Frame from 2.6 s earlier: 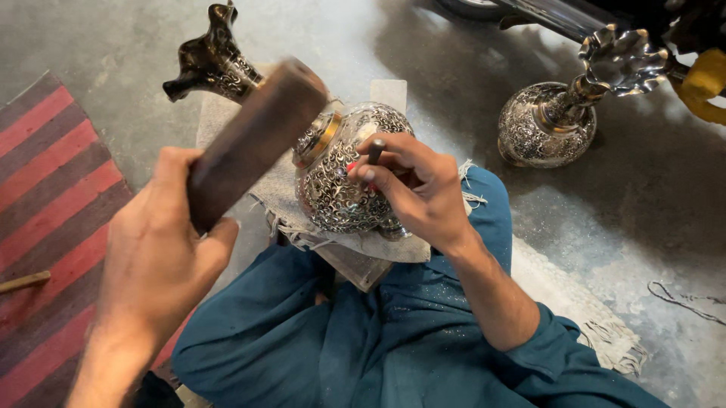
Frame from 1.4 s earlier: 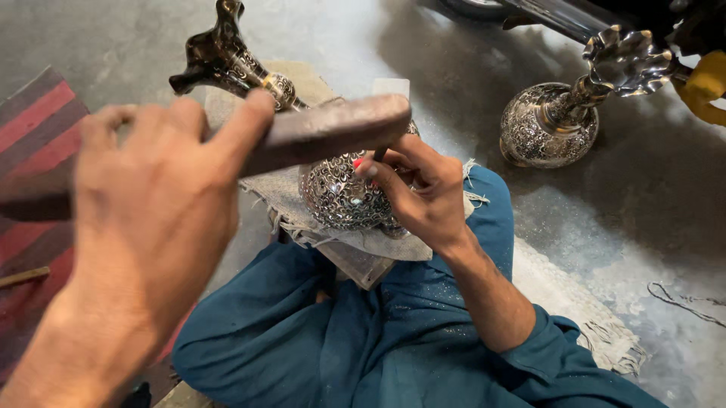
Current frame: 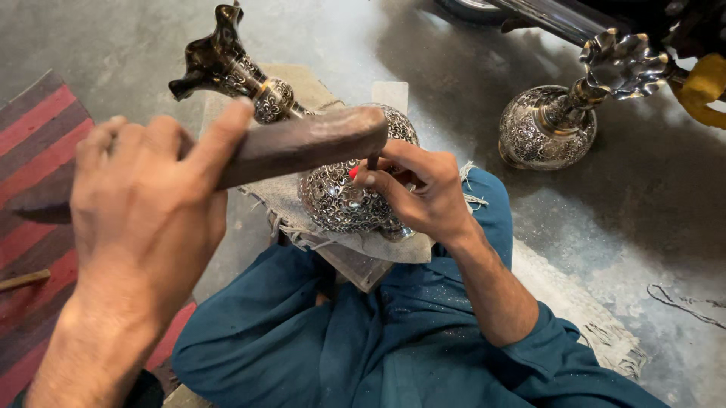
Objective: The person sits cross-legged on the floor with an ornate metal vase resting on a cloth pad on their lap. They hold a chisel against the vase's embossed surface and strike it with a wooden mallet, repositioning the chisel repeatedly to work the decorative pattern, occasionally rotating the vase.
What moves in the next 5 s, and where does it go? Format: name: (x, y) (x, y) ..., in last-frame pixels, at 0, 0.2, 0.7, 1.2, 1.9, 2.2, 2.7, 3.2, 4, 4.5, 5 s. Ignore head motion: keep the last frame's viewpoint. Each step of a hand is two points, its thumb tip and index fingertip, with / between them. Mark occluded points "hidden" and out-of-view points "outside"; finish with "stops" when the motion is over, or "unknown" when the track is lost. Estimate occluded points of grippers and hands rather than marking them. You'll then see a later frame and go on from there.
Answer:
dark wooden stick mallet: (233, 161) (236, 163) (214, 157) (219, 173) (280, 271) (248, 229) (237, 174) (244, 178) (223, 131) (214, 133) (244, 241)
small metal chisel: (372, 164) (371, 166) (369, 164) (373, 163) (379, 148) (367, 154) (369, 160) (368, 162) (364, 160) (363, 157) (434, 118)
left hand: (214, 185)/(241, 100) (220, 188)/(241, 106) (194, 172)/(219, 101) (190, 195)/(218, 118) (329, 263)/(308, 253) (284, 256)/(255, 233) (225, 230)/(204, 151) (225, 212)/(237, 128) (221, 192)/(218, 104) (216, 194)/(204, 105) (282, 266)/(267, 244)
right hand: (364, 178)/(360, 151) (364, 176)/(360, 162) (364, 177)/(355, 151) (367, 180)/(361, 151) (370, 166)/(365, 142) (367, 171)/(358, 147) (364, 174)/(358, 150) (365, 177)/(355, 146) (360, 173)/(352, 146) (361, 170)/(352, 147) (425, 130)/(419, 114)

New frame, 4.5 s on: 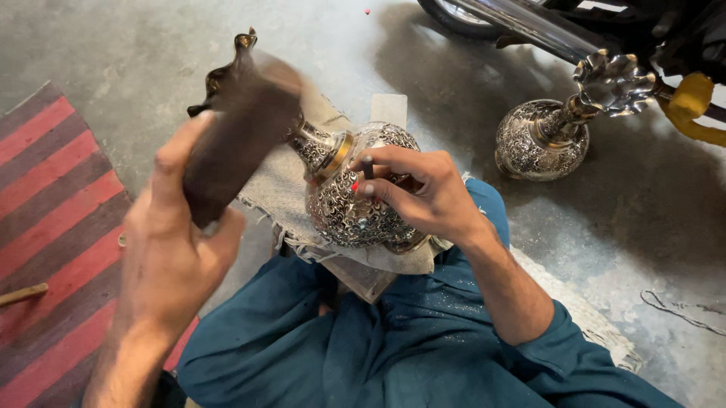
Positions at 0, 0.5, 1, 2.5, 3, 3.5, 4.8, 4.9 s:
dark wooden stick mallet: (227, 153) (249, 253) (346, 306) (336, 306) (283, 299) (272, 270) (246, 262) (251, 241)
small metal chisel: (368, 172) (436, 135) (430, 181) (357, 196) (346, 198) hidden (378, 178) (378, 177)
left hand: (228, 210)/(219, 128) (287, 277)/(272, 256) (358, 337)/(331, 291) (359, 322)/(322, 296) (306, 319)/(258, 287) (259, 308)/(234, 259) (282, 282)/(240, 261) (265, 281)/(221, 237)
right hand: (366, 185)/(357, 163) (428, 147)/(422, 131) (427, 196)/(417, 178) (363, 211)/(340, 197) (358, 210)/(337, 192) (360, 223)/(343, 217) (368, 190)/(371, 168) (368, 189)/(370, 169)

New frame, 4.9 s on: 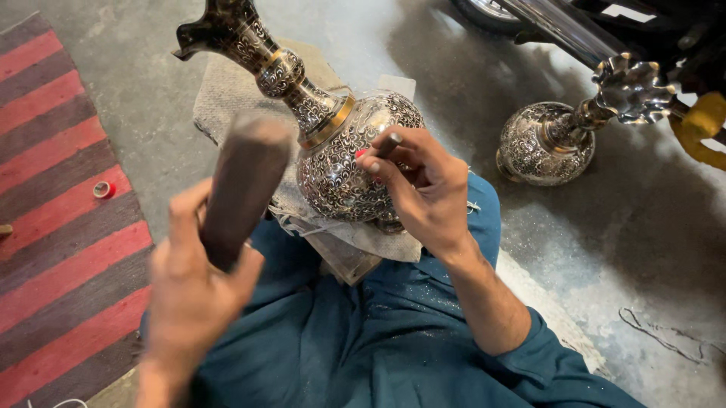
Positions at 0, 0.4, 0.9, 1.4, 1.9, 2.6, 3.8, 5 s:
dark wooden stick mallet: (240, 198) (252, 133) (256, 119) (239, 131) (245, 123) (255, 98) (254, 133) (278, 264)
small metal chisel: (383, 150) (388, 147) (385, 147) (383, 149) (379, 150) (377, 153) (389, 156) (380, 132)
left hand: (250, 244)/(208, 189) (214, 182)/(236, 80) (202, 139)/(261, 57) (195, 130)/(262, 68) (211, 153)/(250, 54) (236, 151)/(243, 60) (234, 189)/(220, 98) (327, 259)/(302, 239)
right hand: (371, 161)/(377, 140) (373, 159)/(381, 137) (369, 160)/(375, 135) (368, 161)/(373, 135) (366, 163)/(373, 135) (366, 166)/(368, 139) (376, 169)/(379, 142) (376, 154)/(366, 123)

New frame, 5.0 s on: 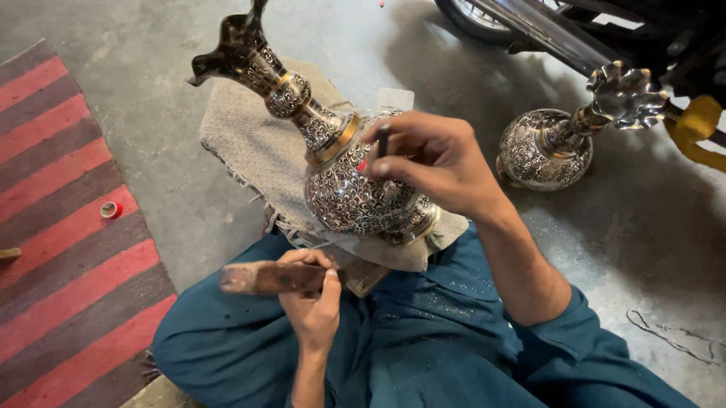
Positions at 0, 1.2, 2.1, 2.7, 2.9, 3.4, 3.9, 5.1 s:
dark wooden stick mallet: (286, 278) (264, 144) (258, 165) (247, 163) (246, 161) (228, 163) (239, 159) (237, 160)
small metal chisel: (382, 147) (368, 155) (365, 156) (364, 156) (363, 156) (362, 154) (361, 158) (376, 158)
left hand: (334, 271)/(308, 253) (235, 210)/(247, 122) (244, 202)/(239, 114) (242, 201)/(237, 112) (237, 193)/(233, 109) (217, 195)/(221, 117) (238, 214)/(205, 127) (237, 227)/(208, 135)
right hand: (380, 169)/(369, 139) (369, 173)/(360, 144) (365, 170)/(353, 141) (362, 176)/(346, 146) (361, 174)/(345, 144) (362, 172)/(342, 144) (360, 174)/(350, 142) (368, 178)/(365, 156)

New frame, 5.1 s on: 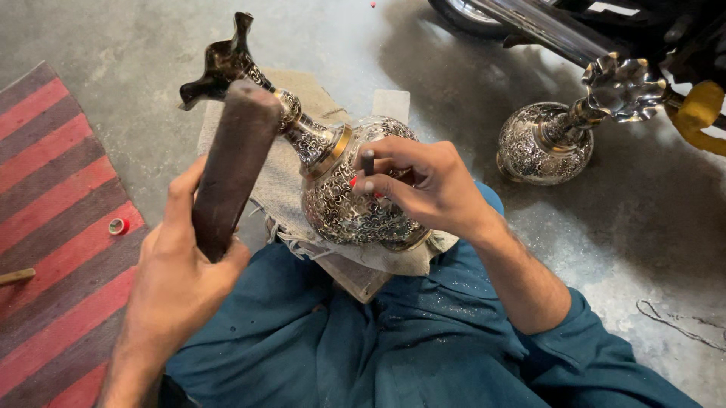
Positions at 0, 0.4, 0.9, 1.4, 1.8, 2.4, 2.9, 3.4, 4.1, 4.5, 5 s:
dark wooden stick mallet: (229, 181) (261, 185) (246, 172) (217, 147) (244, 172) (231, 235) (321, 330) (339, 324) stops
small metal chisel: (369, 167) (365, 167) (362, 167) (360, 169) (357, 168) (431, 110) (457, 197) (435, 221) (453, 224) (457, 208) (465, 178)
ornate embossed metal vase: (337, 163) (337, 163) (337, 163) (337, 163) (337, 163) (337, 163) (337, 163) (334, 164) (350, 166) (358, 166) (355, 166)
left hand: (237, 242)/(201, 154) (234, 223)/(230, 125) (233, 221)/(218, 125) (230, 208)/(211, 117) (216, 206)/(203, 121) (226, 271)/(207, 217) (323, 322)/(307, 286) (254, 98)/(244, 82) (284, 100)/(280, 84) (288, 103)/(281, 93) (305, 252)/(293, 228)
right hand: (363, 186)/(358, 165) (364, 181)/(353, 155) (363, 183)/(350, 156) (360, 187)/(347, 160) (357, 189)/(343, 160) (423, 119)/(416, 110) (452, 200)/(450, 210) (422, 213)/(422, 232) (428, 232)/(422, 223) (490, 236)/(504, 233) (455, 195)/(451, 177)

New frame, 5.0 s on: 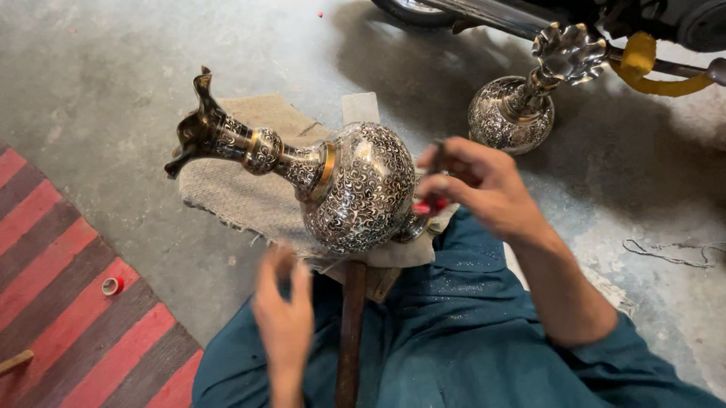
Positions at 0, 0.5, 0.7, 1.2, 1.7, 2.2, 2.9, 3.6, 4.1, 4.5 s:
dark wooden stick mallet: (351, 335) (303, 312) (294, 312) (240, 241) (217, 223) (210, 224) (216, 225) (234, 251) (222, 229) (230, 238)
small metal chisel: (436, 168) (353, 172) (340, 171) (340, 177) (338, 177) (337, 177) (337, 176) (355, 181) (351, 184) (351, 187)
left hand: (300, 271)/(283, 250) (343, 324)/(320, 302) (346, 289)/(319, 270) (265, 278)/(231, 230) (253, 248)/(216, 177) (246, 247)/(207, 176) (244, 247)/(222, 181) (266, 286)/(222, 229) (234, 264)/(201, 194) (236, 253)/(225, 180)
right hand: (431, 186)/(422, 170) (351, 192)/(339, 171) (338, 194)/(322, 167) (340, 200)/(325, 175) (342, 196)/(326, 170) (341, 195)/(323, 168) (341, 195)/(323, 169) (353, 201)/(340, 175) (350, 203)/(340, 175) (349, 204)/(338, 183)

